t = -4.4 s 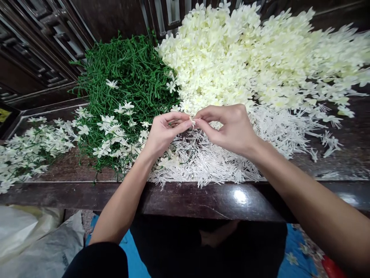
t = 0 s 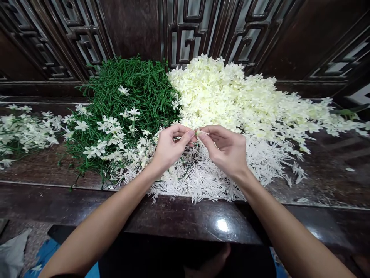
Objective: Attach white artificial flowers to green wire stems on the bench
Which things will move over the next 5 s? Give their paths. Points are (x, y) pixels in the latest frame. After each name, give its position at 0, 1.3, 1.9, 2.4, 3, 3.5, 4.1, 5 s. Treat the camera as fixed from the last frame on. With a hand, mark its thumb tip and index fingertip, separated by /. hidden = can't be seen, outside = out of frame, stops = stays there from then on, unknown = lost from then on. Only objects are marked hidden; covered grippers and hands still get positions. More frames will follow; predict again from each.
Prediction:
white artificial flower: (198, 134) (199, 134) (198, 135) (198, 132) (176, 127) (182, 128) (187, 130) (190, 131)
left hand: (195, 132)/(194, 137) (204, 135)/(197, 139) (202, 137)/(197, 140) (197, 133)/(196, 134) (170, 123)/(177, 120) (181, 126)/(183, 122) (187, 132)/(189, 128) (192, 129)/(191, 129)
right hand: (198, 138)/(195, 136) (200, 140)/(194, 140) (200, 140)/(194, 141) (198, 137)/(199, 126) (202, 140)/(196, 140) (197, 140)/(192, 138) (200, 137)/(193, 137) (195, 149)/(198, 151)

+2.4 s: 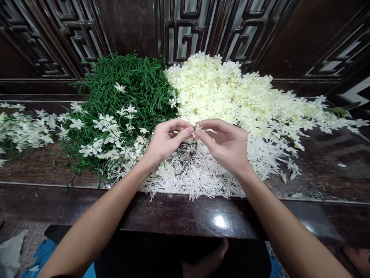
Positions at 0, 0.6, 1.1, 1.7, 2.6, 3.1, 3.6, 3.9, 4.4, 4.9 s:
white artificial flower: (195, 129) (174, 124) (179, 126) (185, 127) (188, 129) (185, 126) (191, 128) stops
left hand: (194, 130)/(193, 131) (168, 120)/(174, 117) (178, 123)/(181, 119) (185, 129)/(186, 125) (189, 126)/(189, 126) (186, 125)/(187, 124) (192, 129)/(192, 127) (190, 128)/(191, 126) (190, 128)/(191, 125) (191, 129)/(189, 124)
right hand: (196, 134)/(196, 123) (199, 138)/(193, 137) (195, 138)/(189, 135) (198, 134)/(191, 134) (192, 146)/(196, 149) (201, 140)/(197, 143) (195, 139)/(194, 140) stops

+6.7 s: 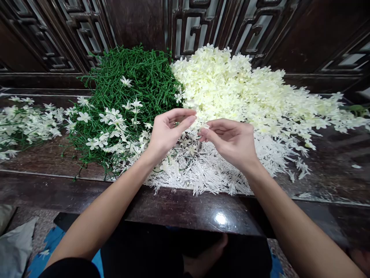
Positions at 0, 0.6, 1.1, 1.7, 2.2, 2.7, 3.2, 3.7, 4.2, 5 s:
white artificial flower: (205, 127) (199, 132) (217, 130) (206, 129) (198, 129) (206, 126) (206, 128) (207, 128) (206, 128) (206, 132)
left hand: (196, 120)/(196, 115) (187, 112)/(194, 104) (204, 125)/(213, 111) (206, 143)/(218, 132) (192, 128)/(201, 124) (196, 126)/(201, 123) (195, 128)/(199, 130) (195, 127)/(199, 128) (194, 128)/(199, 131) (193, 132)/(198, 137)
right hand: (197, 133)/(198, 133) (192, 139)/(193, 135) (205, 133)/(197, 139) (205, 137)/(196, 138) (201, 133)/(193, 132) (208, 130)/(204, 130) (206, 132)/(198, 136) (207, 132)/(199, 134) (205, 133)/(200, 135) (205, 137)/(202, 138)

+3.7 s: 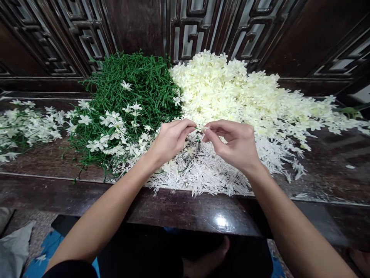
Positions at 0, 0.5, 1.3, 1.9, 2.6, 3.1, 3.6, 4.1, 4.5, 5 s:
white artificial flower: (205, 130) (204, 130) (204, 133) (202, 135) (201, 137) (202, 129) hidden hidden hidden hidden
green wire stem: (198, 129) (199, 131) (199, 134) (198, 135) (197, 138) (198, 130) hidden hidden hidden hidden
left hand: (193, 129)/(197, 130) (192, 130)/(197, 133) (191, 134)/(196, 139) (190, 134)/(195, 140) (187, 137)/(195, 142) (193, 130)/(197, 134) (165, 98)/(165, 124) (160, 133)/(178, 121) (171, 116)/(174, 118) (181, 128)/(175, 117)
right hand: (205, 134)/(197, 136) (203, 134)/(198, 136) (203, 138)/(200, 139) (203, 139)/(198, 141) (206, 140)/(195, 146) (200, 133)/(200, 132) (202, 130)/(201, 133) (201, 131)/(198, 135) (209, 131)/(206, 133) (210, 134)/(203, 136)

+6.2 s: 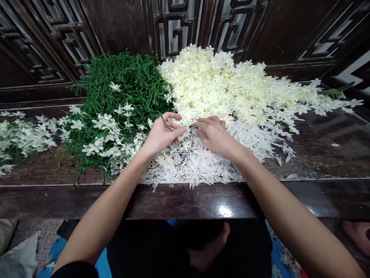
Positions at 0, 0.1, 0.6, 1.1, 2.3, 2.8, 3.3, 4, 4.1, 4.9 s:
white artificial flower: hidden hidden (194, 124) (189, 126) (188, 131) (188, 132) (188, 131) stops
left hand: (186, 130)/(182, 121) (185, 129)/(182, 121) (187, 130)/(183, 127) (194, 134)/(189, 127) (190, 131)/(187, 130) (189, 133)/(186, 132) (189, 133)/(186, 132) (188, 131)/(182, 124) (187, 131)/(181, 124) (190, 131)/(186, 132)
right hand: (198, 131)/(190, 131) (199, 130)/(192, 133) (201, 128)/(195, 128) (187, 132)/(192, 123) stops

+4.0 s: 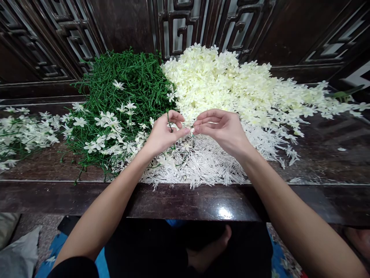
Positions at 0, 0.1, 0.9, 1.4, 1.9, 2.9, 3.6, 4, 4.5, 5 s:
white artificial flower: (191, 130) (191, 129) (191, 129) (191, 128) (191, 128) (191, 128) (193, 125) (191, 124) (186, 142) (188, 138)
left hand: (190, 131)/(184, 123) (189, 130)/(183, 123) (192, 131)/(188, 131) (192, 131)/(188, 132) (191, 131)/(188, 132) (191, 131)/(187, 133) (188, 128)/(186, 133) (185, 130)/(182, 129) (192, 124)/(188, 128) (186, 125)/(185, 122)
right hand: (190, 134)/(197, 121) (190, 133)/(197, 120) (189, 134)/(197, 121) (188, 136)/(196, 121) (188, 133)/(197, 121) (187, 135)/(197, 122) (194, 126)/(205, 117) (192, 127)/(196, 125) (188, 147)/(186, 142) (194, 141)/(192, 136)

